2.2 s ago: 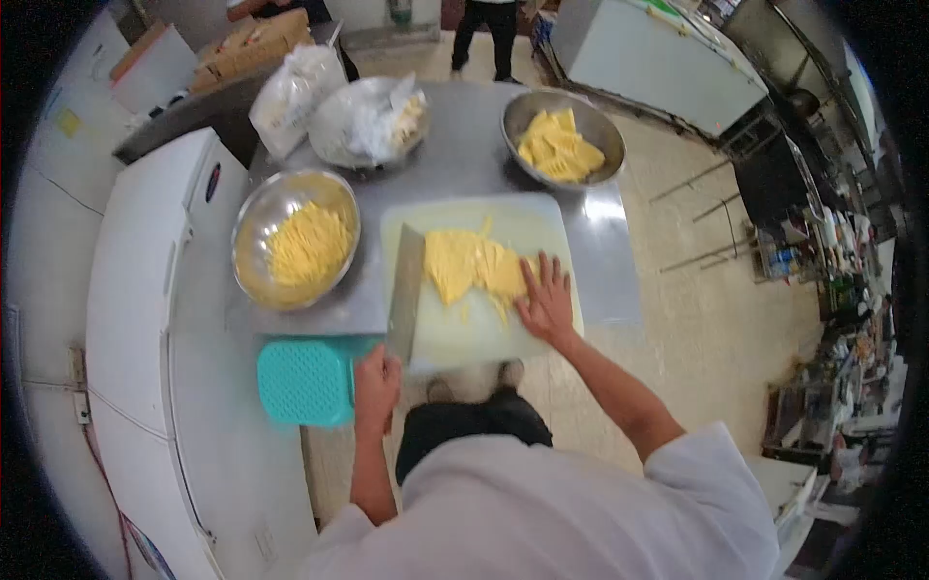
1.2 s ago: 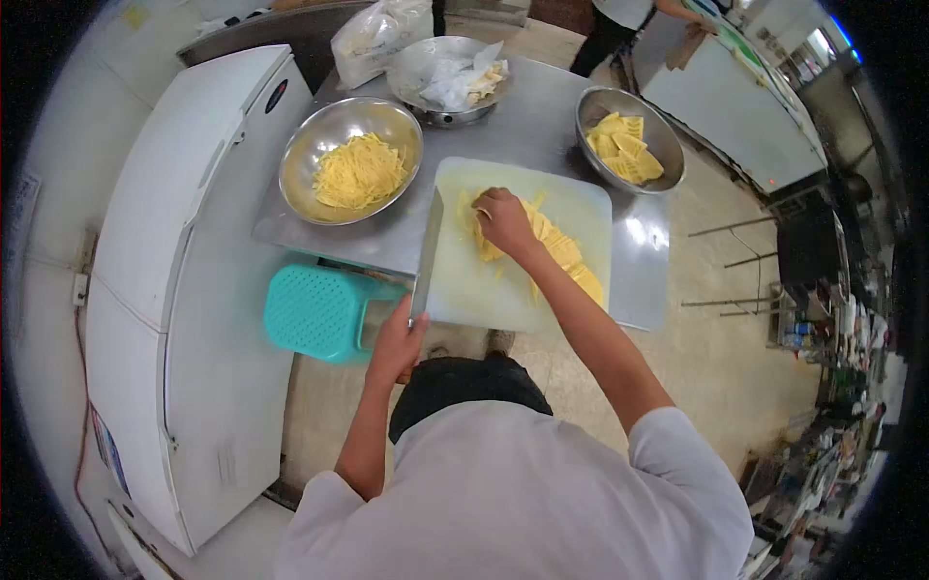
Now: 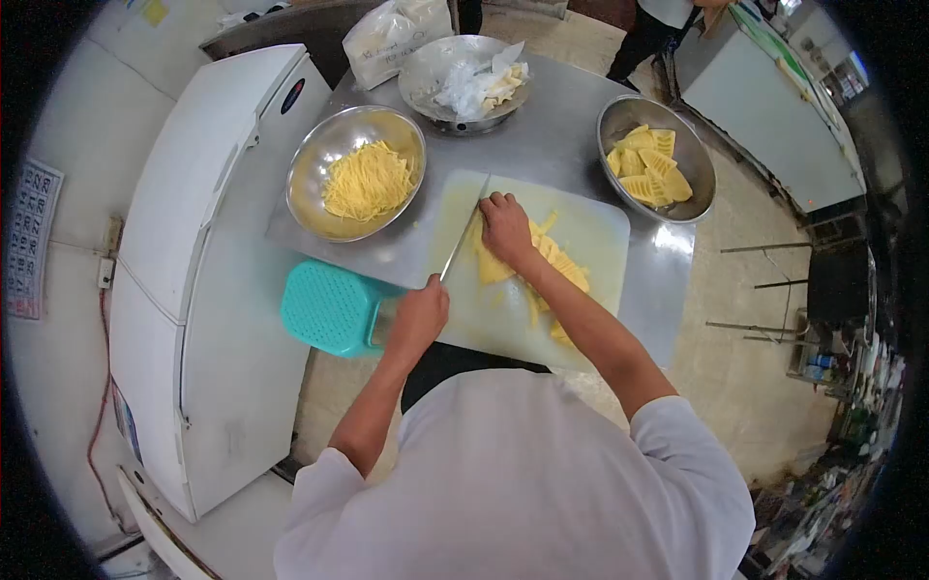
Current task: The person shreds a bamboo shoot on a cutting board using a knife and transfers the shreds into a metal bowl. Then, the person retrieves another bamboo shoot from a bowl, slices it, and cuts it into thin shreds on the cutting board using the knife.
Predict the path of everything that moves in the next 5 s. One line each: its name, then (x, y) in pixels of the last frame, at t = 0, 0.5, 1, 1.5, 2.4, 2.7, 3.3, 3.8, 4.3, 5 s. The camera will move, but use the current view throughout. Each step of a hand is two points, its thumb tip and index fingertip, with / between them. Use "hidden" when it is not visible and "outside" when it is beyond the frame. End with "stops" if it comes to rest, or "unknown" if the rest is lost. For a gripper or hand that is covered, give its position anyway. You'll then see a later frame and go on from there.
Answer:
large kitchen knife: (460, 242) (457, 234) (480, 213) (481, 215) (482, 218) (484, 216) (487, 203) (485, 222) (487, 221) (491, 215)
left hand: (441, 290)/(434, 282) (439, 285)/(430, 281) (458, 260)/(450, 259) unknown

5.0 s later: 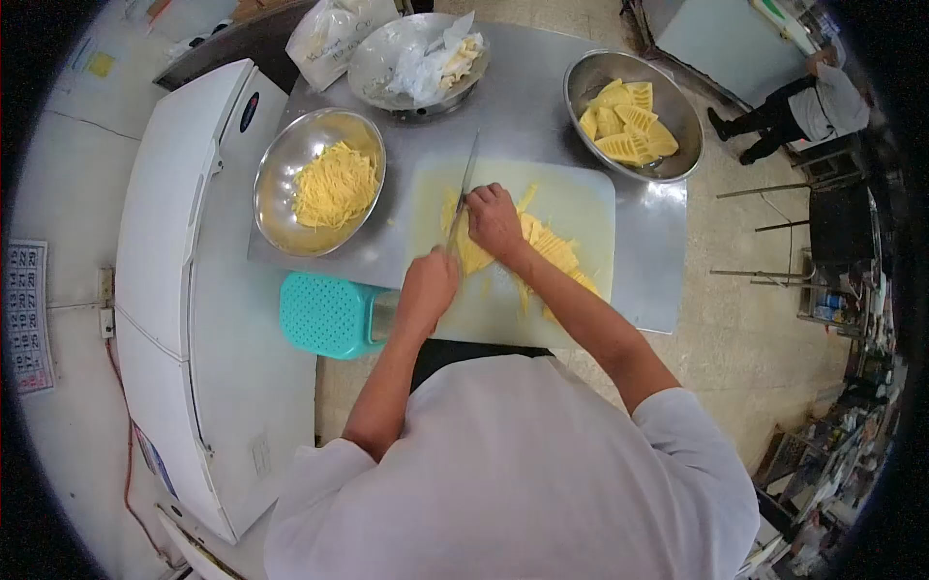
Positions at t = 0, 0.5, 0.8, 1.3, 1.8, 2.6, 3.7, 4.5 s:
large kitchen knife: (460, 203) (460, 204) (458, 210) (460, 208) (461, 211) (464, 211) (465, 213) (469, 220)
left hand: (454, 253)/(445, 258) (456, 256)/(445, 267) (451, 263)/(442, 270) (460, 266)/(451, 275) (452, 259)/(443, 269) (460, 270)/(449, 279) (457, 267)/(447, 275) (461, 275)/(451, 288)

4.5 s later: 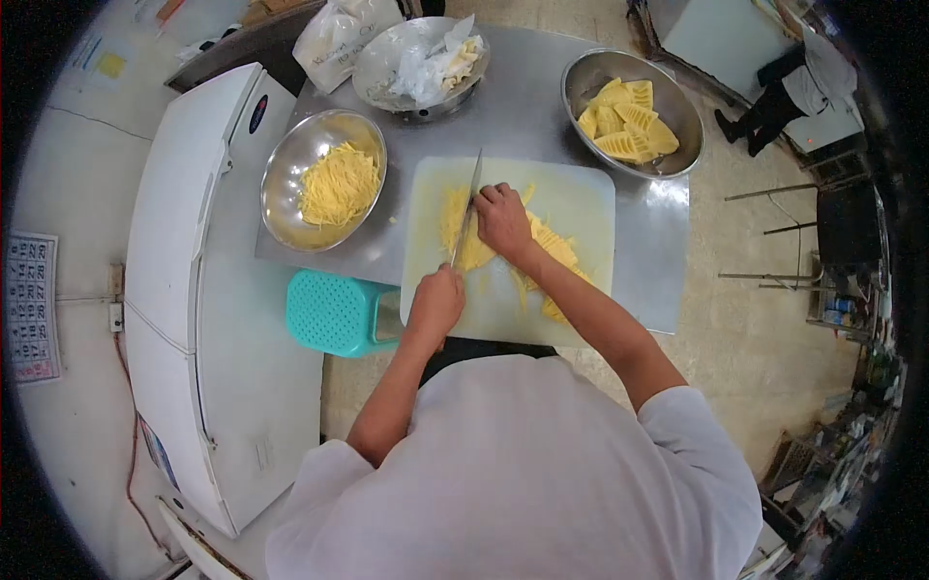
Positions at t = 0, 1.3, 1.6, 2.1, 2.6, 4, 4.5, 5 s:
left hand: (458, 270)/(449, 283) (454, 257)/(444, 264) (456, 263)/(447, 269) (454, 274)/(446, 282) (454, 270)/(444, 280) (451, 272)/(442, 280) (456, 271)/(445, 279) (460, 266)/(451, 276)

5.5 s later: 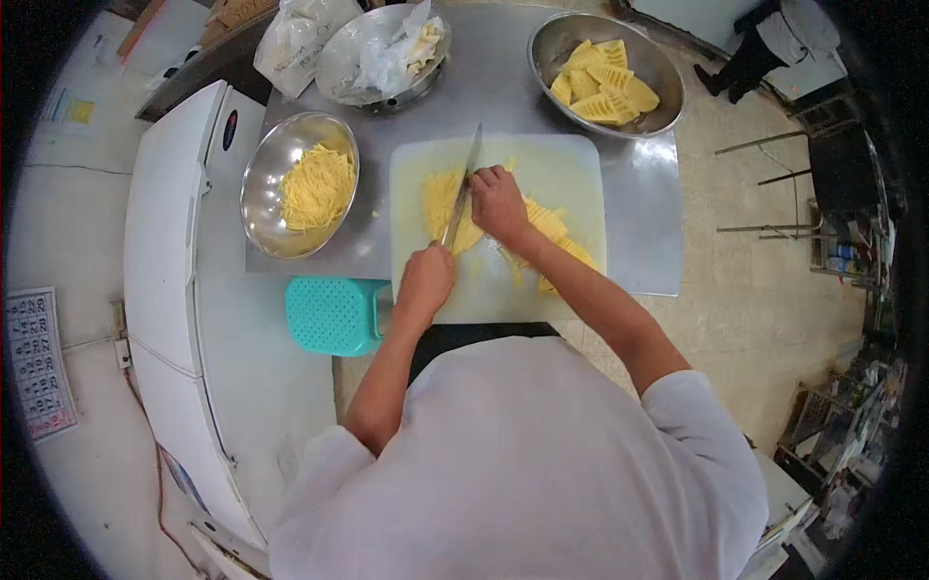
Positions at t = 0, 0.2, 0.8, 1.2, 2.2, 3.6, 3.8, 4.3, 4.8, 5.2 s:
large kitchen knife: (460, 197) (459, 203) (459, 205) (453, 192) (468, 196) (472, 183) (470, 188) (467, 204) stops
left hand: (449, 256)/(443, 268) (444, 265)/(438, 276) (449, 264)/(443, 277) (440, 250)/(434, 262) (449, 253)/(438, 262) (450, 233)/(444, 239) (447, 237)/(438, 244) (439, 259)/(432, 263) (444, 259)/(435, 266) (444, 262)/(437, 272)

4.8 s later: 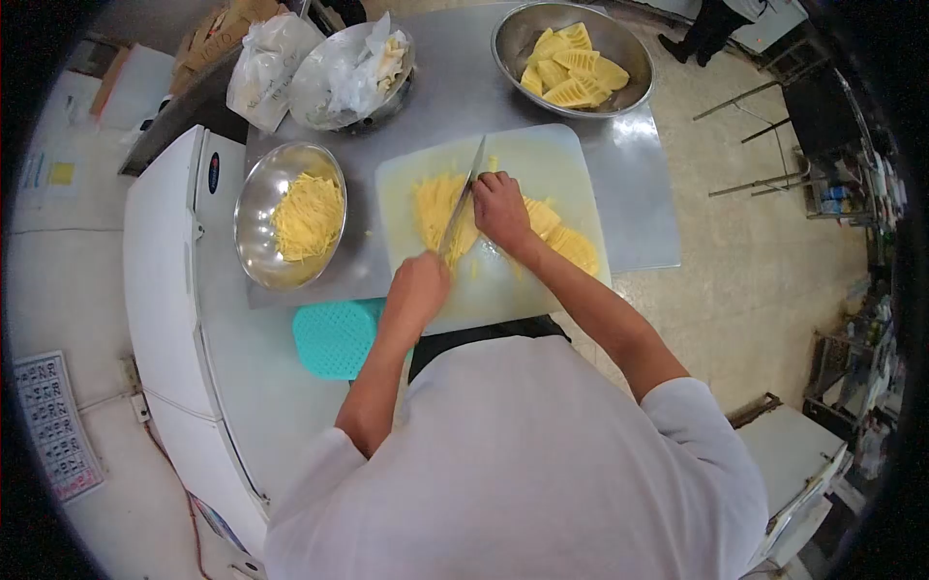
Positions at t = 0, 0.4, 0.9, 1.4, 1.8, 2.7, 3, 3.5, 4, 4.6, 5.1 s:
left hand: (443, 266)/(435, 274) (443, 269)/(438, 280) (443, 272)/(435, 285) (448, 275)/(443, 287) (451, 264)/(446, 276) (454, 271)/(446, 280) (456, 274)/(450, 288) (452, 269)/(448, 283) (452, 268)/(448, 280) (459, 262)/(456, 282) (460, 267)/(455, 280)

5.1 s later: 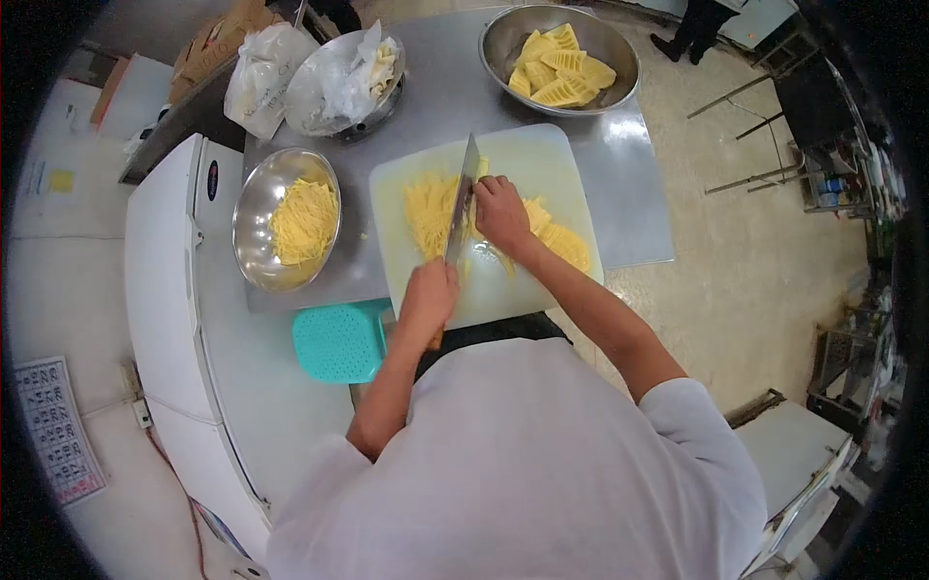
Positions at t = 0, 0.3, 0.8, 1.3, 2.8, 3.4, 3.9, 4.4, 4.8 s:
large kitchen knife: (460, 207) (453, 190) (468, 194) (470, 195) (477, 195) stops
left hand: (451, 266)/(447, 278) (439, 244)/(435, 260) (464, 251)/(460, 262) (468, 250)/(460, 262) (478, 250)/(476, 266) (484, 256)/(483, 273) (491, 249)/(490, 270) (481, 241)/(474, 255) (489, 250)/(483, 266)
right hand: (481, 202)/(478, 192) (486, 196)/(483, 190) (485, 202)/(480, 191) (486, 204)/(481, 193) (494, 206)/(488, 193) stops

